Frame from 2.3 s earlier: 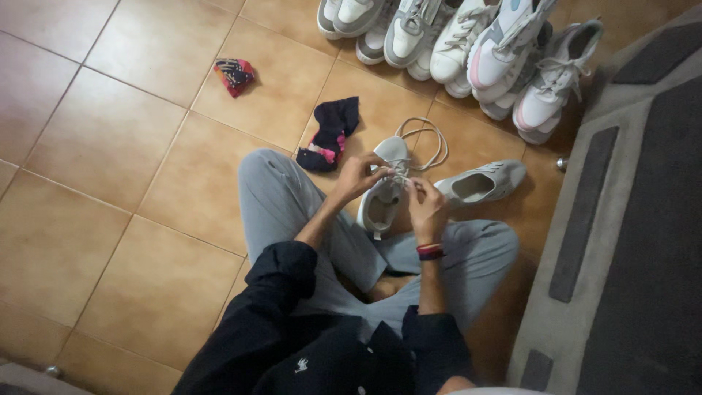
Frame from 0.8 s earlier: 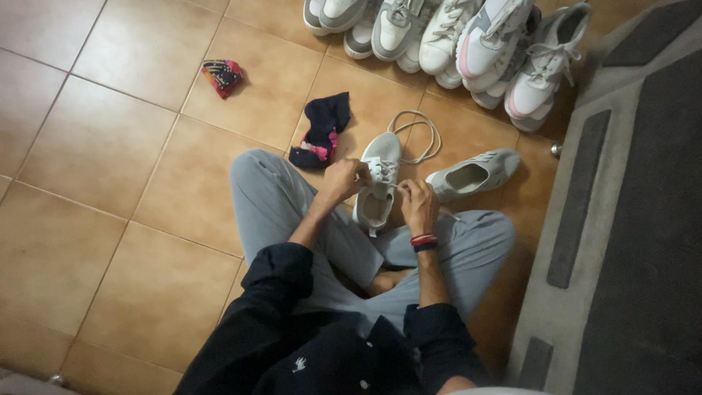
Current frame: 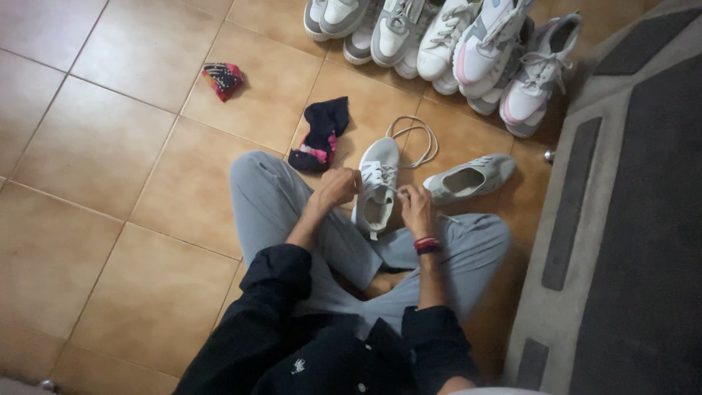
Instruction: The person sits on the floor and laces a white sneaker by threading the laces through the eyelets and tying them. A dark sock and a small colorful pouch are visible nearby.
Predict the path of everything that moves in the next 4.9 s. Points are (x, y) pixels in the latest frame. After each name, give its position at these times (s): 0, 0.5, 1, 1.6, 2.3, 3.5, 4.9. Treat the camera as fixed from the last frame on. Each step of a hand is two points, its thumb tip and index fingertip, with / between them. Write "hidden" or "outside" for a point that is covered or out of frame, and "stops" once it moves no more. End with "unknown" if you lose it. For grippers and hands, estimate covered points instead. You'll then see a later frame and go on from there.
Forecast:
left hand: (357, 186)/(357, 182) (365, 179)/(371, 177) (380, 169)/(385, 160) (383, 168)/(385, 161) (376, 162)/(375, 163) (378, 162)/(387, 162) (384, 177)/(380, 168)
right hand: (400, 194)/(401, 192) (412, 192)/(405, 190) (410, 171)/(400, 165) (396, 170)/(401, 164) (397, 172)/(399, 168) (399, 175)/(404, 168) (392, 176)/(390, 172)

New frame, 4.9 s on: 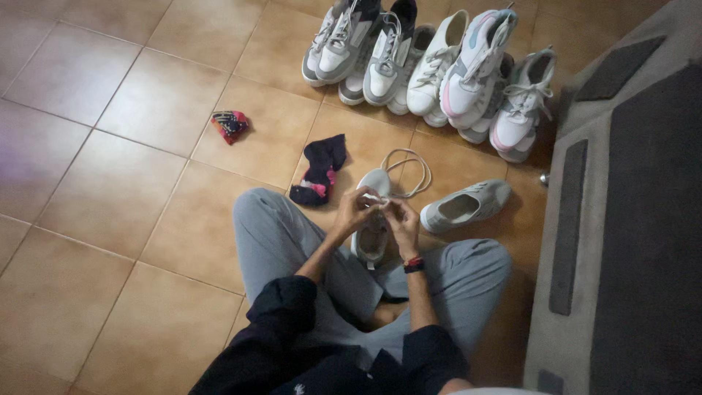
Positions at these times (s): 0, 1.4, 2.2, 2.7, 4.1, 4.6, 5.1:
white lace-up sneaker: (372, 217) (373, 218) (370, 213) (371, 210) (364, 207) (346, 164) (295, 158)
dark sock with pink patches: (319, 169) (319, 169) (319, 169) (319, 169) (317, 157) (297, 145) (274, 134)
left hand: (380, 207)/(376, 199) (369, 197)/(365, 205) (353, 185)/(351, 195) (356, 184)/(361, 175) (328, 180)/(323, 163) (297, 153)/(291, 146) (281, 135)/(273, 127)
right hand: (387, 206)/(386, 201) (411, 208)/(406, 203) (418, 214)/(411, 213) (400, 226)/(402, 225) (372, 224)/(384, 220) (358, 184)/(364, 185) (304, 174)/(306, 166)

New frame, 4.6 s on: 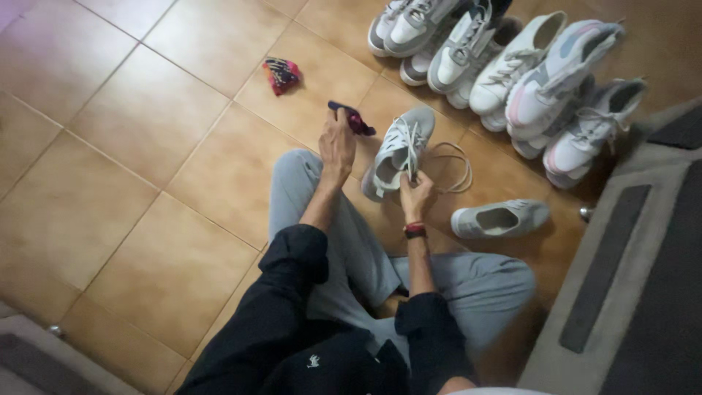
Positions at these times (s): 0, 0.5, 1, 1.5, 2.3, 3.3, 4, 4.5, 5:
white lace-up sneaker: (399, 151) (347, 132) (357, 133) stops
dark sock with pink patches: (351, 118) (340, 105) (398, 148) (430, 194) (465, 207) (447, 188) (499, 174) (476, 190) (476, 191)
loose white shoelace: (450, 168) (450, 168) (450, 168) (450, 168) (455, 170) (447, 196) (427, 208) (434, 221) (450, 186)
left hand: (349, 127)/(345, 118) (347, 108)/(342, 98) (397, 151)/(398, 143) (426, 187)/(435, 170) (413, 178)/(412, 172) (471, 96)/(485, 95) (498, 161)/(522, 155) (495, 152)/(503, 150) (444, 74)/(454, 66)
right hand: (403, 174)/(407, 176) (348, 150)/(351, 142) (453, 202)/(457, 196) (412, 212)/(446, 191) (485, 203)/(482, 194) (453, 186)/(456, 177) (504, 172)/(518, 150) (499, 173)/(495, 165) (501, 177)/(504, 168)

